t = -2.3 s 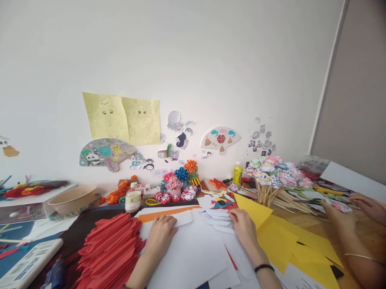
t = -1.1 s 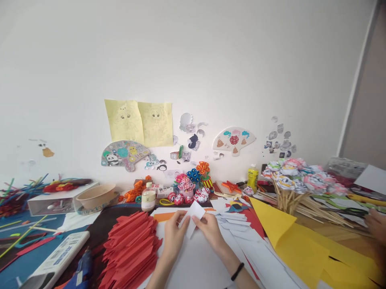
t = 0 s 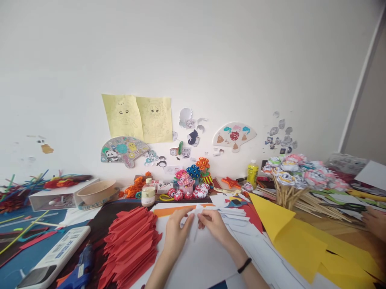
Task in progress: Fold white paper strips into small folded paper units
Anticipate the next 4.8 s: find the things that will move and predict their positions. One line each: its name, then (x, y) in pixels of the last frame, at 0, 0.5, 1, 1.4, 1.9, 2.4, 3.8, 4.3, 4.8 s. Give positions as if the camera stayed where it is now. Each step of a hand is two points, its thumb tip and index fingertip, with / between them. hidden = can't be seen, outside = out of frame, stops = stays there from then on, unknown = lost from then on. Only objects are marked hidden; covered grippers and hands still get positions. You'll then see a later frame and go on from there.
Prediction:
white paper strip: (197, 220) (192, 228) (190, 230) (190, 231) (188, 236) (191, 239) (197, 228) (201, 219) (206, 215)
left hand: (193, 215)/(195, 210) (192, 214)/(193, 215) (192, 214)/(192, 216) (191, 213)/(192, 216) (190, 212)/(190, 217) (191, 213)/(190, 221) (196, 217)/(193, 229) (200, 221)/(197, 232) (201, 223)/(199, 235)
right hand: (198, 213)/(199, 226) (193, 221)/(192, 229) (193, 221)/(193, 231) (192, 221)/(193, 227) (191, 224)/(193, 231) (193, 226)/(195, 233) (199, 215)/(201, 223) (203, 210)/(205, 215) (208, 206)/(210, 213)

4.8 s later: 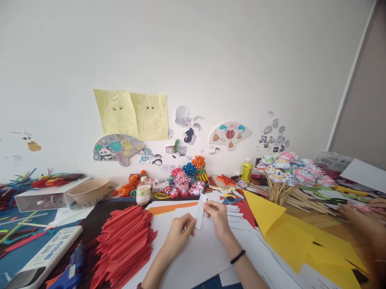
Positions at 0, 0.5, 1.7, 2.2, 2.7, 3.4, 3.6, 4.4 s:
white paper strip: (201, 212) (197, 213) (194, 219) (195, 219) (190, 226) (192, 226) stops
left hand: (196, 219)/(194, 232) (193, 216)/(192, 227) (192, 221)/(193, 213) (194, 219)/(195, 212) (186, 213)/(187, 212) (183, 215)/(186, 211) (186, 213)/(190, 212) (186, 212)/(185, 214)
right hand: (203, 203)/(205, 210) (200, 204)/(202, 211) (196, 205)/(196, 209) (194, 210)/(192, 207) (190, 217)/(190, 216) (187, 217)/(193, 225) (189, 215)/(195, 224) (190, 215)/(196, 224)

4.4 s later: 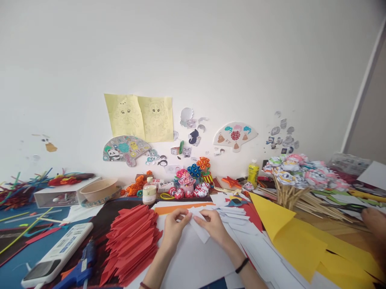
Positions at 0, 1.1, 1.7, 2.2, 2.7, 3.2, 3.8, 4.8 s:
white paper strip: (198, 227) (200, 229) (201, 229) (203, 224) (202, 227) (204, 233) (197, 201) (196, 204)
left hand: (191, 213)/(190, 215) (192, 213)/(192, 215) (190, 211)/(191, 216) (195, 215)/(195, 225) (194, 216)/(192, 225) (194, 214)/(193, 219) (191, 210)/(189, 214) (192, 217)/(196, 218)
right hand: (195, 216)/(201, 226) (195, 218)/(210, 222) (195, 219)/(209, 224) (198, 215)/(199, 220) (197, 217)/(204, 225) (196, 221)/(209, 226) (197, 211)/(196, 213) (200, 211)/(202, 219)

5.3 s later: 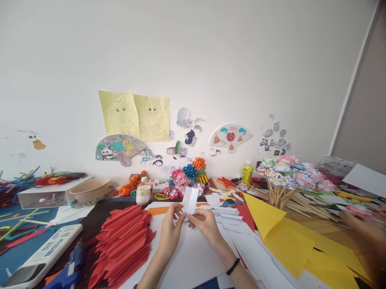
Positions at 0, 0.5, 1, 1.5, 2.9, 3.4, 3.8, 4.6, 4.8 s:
white paper strip: (189, 203) (192, 206) (193, 208) (193, 208) (194, 209) (190, 228) (192, 226) stops
left hand: (184, 213)/(183, 209) (184, 213)/(179, 203) (184, 212)/(180, 204) (184, 212)/(185, 220) (187, 215)/(186, 224) (184, 213)/(185, 213) (185, 215)/(187, 214) (186, 213)/(185, 216) (187, 215)/(185, 218)
right hand: (188, 215)/(187, 218) (187, 218)/(187, 222) (188, 217)/(187, 223) (187, 218)/(188, 224) (190, 215)/(190, 220) (187, 221)/(191, 227) (187, 218)/(198, 226) stops

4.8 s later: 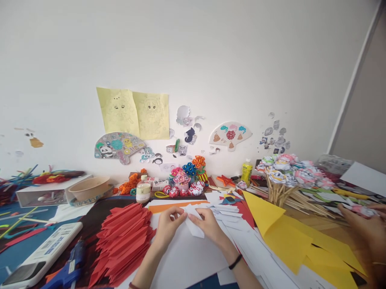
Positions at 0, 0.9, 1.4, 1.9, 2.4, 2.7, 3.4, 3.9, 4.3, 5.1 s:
white paper strip: (194, 222) (193, 223) (193, 221) (195, 219) (196, 219) (196, 222) (194, 212) (191, 201) (190, 203) (192, 204)
right hand: (189, 214)/(197, 223) (189, 214)/(199, 223) (189, 214)/(193, 223) (191, 214)/(200, 222) (191, 214)/(196, 222) (191, 217)/(197, 224) (197, 207)/(198, 196) (195, 209)/(191, 206) (192, 210)/(191, 217) (193, 213)/(192, 219)

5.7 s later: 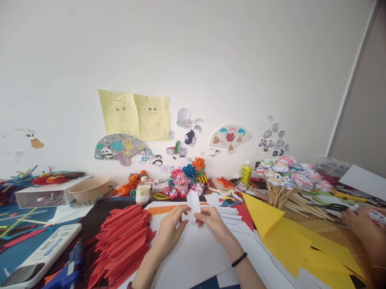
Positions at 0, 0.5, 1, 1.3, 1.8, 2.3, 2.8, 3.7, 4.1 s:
white paper strip: (194, 206) (191, 205) (193, 207) (193, 209) (193, 208) (193, 208) (194, 208) (195, 207) (193, 214)
left hand: (186, 221)/(192, 212) (188, 218)/(191, 219) (187, 215)/(186, 207) (186, 214)/(182, 204) (187, 213)/(184, 206) (186, 212)/(186, 219) (190, 214)/(187, 225) (191, 216)/(189, 226) (186, 215)/(184, 225)
right hand: (195, 213)/(196, 220) (193, 216)/(192, 219) (190, 220)/(188, 216) (188, 221)/(186, 219) (189, 217)/(186, 218) (190, 219)/(189, 220) (191, 217)/(190, 219) (194, 211)/(193, 215) (196, 206)/(194, 212)

